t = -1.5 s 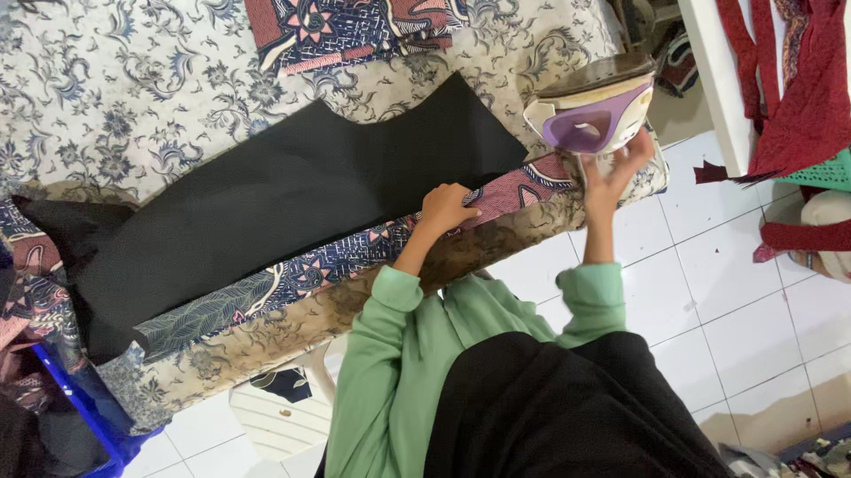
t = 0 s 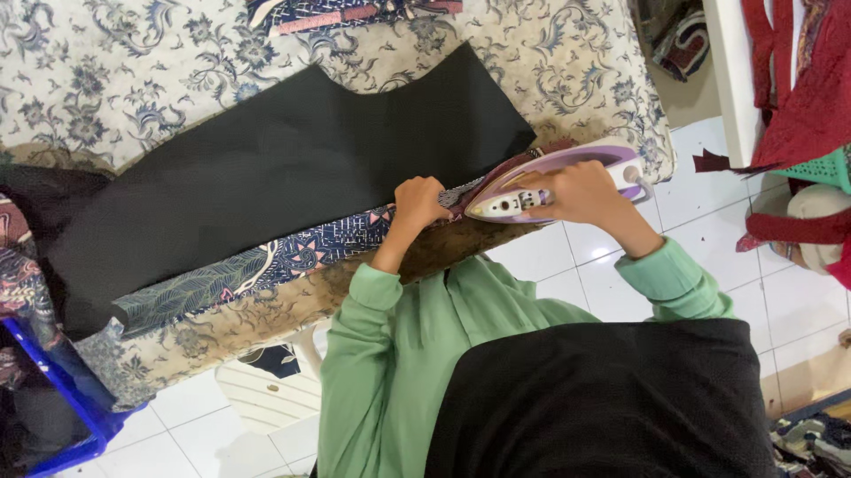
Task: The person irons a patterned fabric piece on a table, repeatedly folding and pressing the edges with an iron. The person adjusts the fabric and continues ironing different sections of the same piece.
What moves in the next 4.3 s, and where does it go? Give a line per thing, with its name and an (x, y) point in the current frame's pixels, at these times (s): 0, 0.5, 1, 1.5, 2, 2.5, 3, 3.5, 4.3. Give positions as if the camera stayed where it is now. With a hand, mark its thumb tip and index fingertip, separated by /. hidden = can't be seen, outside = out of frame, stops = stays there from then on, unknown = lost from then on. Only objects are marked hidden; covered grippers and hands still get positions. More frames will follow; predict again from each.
purple and white iron: (558, 183) (538, 192) (503, 212) (467, 215) (426, 232) (370, 246) (318, 261) (287, 270) (239, 278)
black fabric piece with patterned edge: (295, 179) (293, 185) (291, 187) (297, 180) (290, 177) (288, 179) (287, 181) (286, 180) (278, 184)
left hand: (451, 215)/(439, 190) (411, 234)/(400, 210) (402, 235)/(391, 214) (366, 248)/(354, 230) (299, 269)/(291, 250) (278, 280)/(270, 262) (255, 284)/(248, 260) (229, 295)/(218, 272) (197, 306)/(188, 289)
right hand: (525, 218)/(525, 183) (503, 227)/(504, 192) (473, 249)/(466, 212) (441, 248)/(435, 213) (397, 264)/(394, 230) (348, 278)/(338, 244) (295, 294)/(291, 260) (262, 305)/(259, 271) (209, 300)/(214, 272)

